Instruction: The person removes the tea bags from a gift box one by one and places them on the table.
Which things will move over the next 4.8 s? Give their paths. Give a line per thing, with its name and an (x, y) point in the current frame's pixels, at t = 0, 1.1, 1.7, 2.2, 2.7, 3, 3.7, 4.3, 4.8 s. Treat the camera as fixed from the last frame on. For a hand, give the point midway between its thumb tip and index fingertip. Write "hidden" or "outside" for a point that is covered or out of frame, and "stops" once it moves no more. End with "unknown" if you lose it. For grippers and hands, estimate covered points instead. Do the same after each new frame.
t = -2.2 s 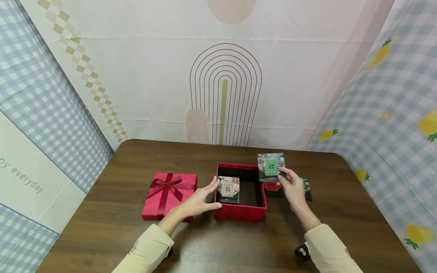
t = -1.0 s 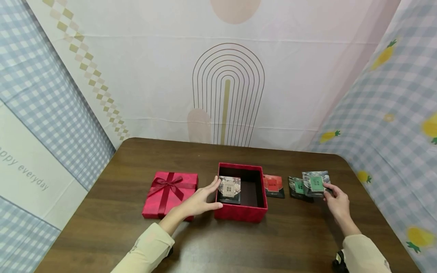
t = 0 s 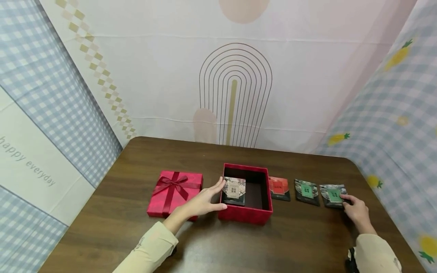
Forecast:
right hand: (344, 199) (346, 200) (337, 190) (317, 183) (293, 182) (280, 179) (246, 176) (242, 183) (241, 187)

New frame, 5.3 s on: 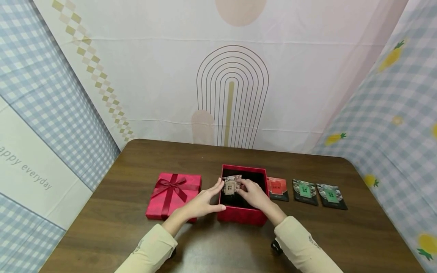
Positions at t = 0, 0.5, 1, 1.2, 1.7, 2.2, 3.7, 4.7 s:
beige-label tea bag: (232, 187) (231, 184) (233, 181) (233, 179) (237, 177) (246, 177) (285, 188) (285, 211)
right hand: (237, 185) (234, 185) (238, 182) (239, 181) (244, 178) (255, 178) (294, 191) (295, 213)

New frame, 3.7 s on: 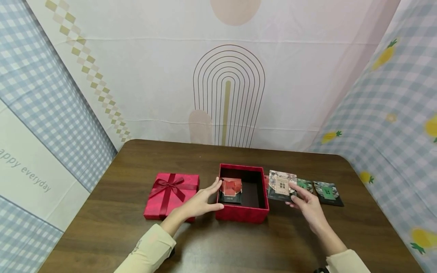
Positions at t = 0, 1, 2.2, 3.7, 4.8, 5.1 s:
beige-label tea bag: (282, 186) (282, 209) (275, 217) (280, 212) stops
right hand: (291, 188) (292, 211) (286, 221) (274, 177) (241, 178) (241, 184)

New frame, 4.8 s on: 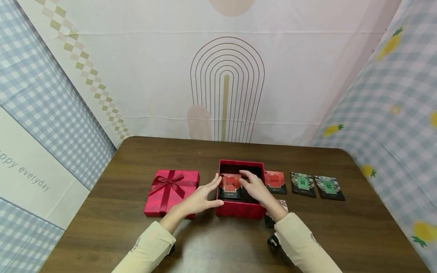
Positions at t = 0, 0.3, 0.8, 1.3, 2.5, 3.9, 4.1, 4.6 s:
red tea bag: (231, 187) (231, 186) (232, 185) (230, 182) (231, 178) (259, 178) (262, 180) (276, 185)
right hand: (241, 174) (241, 180) (239, 182) (236, 182) (238, 180) (270, 181) (274, 184) (284, 187)

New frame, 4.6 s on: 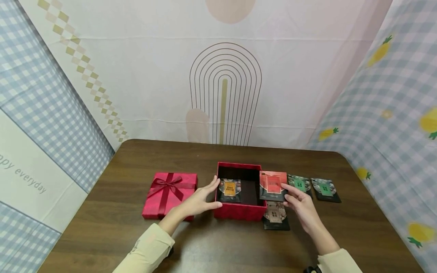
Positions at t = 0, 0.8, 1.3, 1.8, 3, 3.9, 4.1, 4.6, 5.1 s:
red tea bag: (273, 186) (294, 196) (304, 207) (306, 215) stops
right hand: (282, 188) (304, 198) (313, 209) (318, 218) (318, 216) (291, 187) (282, 182) (259, 175) (241, 175)

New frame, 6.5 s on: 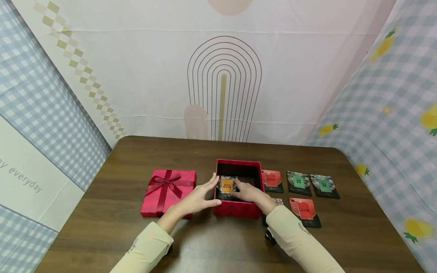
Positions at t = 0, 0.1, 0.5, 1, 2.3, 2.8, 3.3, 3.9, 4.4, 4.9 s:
orange-label tea bag: (227, 187) (227, 187) (228, 186) (227, 184) (227, 180) (230, 175) (236, 173) (248, 173) (266, 175) (289, 181)
right hand: (234, 186) (233, 186) (234, 183) (233, 179) (231, 181) (236, 178) (245, 174) (258, 175) (276, 177) (300, 182)

